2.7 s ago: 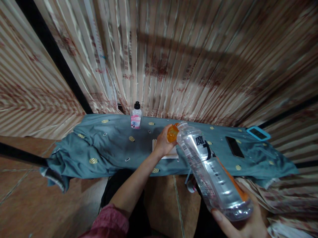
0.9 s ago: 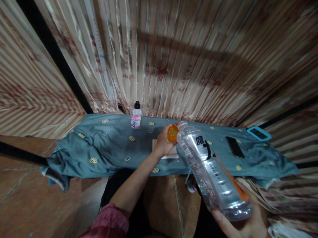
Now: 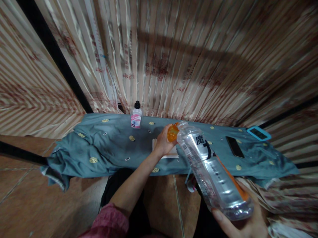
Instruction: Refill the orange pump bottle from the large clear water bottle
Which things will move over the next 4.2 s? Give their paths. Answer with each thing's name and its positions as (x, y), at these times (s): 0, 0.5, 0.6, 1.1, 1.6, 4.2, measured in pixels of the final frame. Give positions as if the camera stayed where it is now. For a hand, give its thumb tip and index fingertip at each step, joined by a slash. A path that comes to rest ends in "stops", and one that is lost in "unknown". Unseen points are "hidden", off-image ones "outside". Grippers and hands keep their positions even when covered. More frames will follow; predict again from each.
right hand: (215, 198)/(233, 182) (215, 198)/(233, 182) (215, 198)/(233, 182) (215, 197)/(233, 181) (214, 197)/(241, 177) unknown

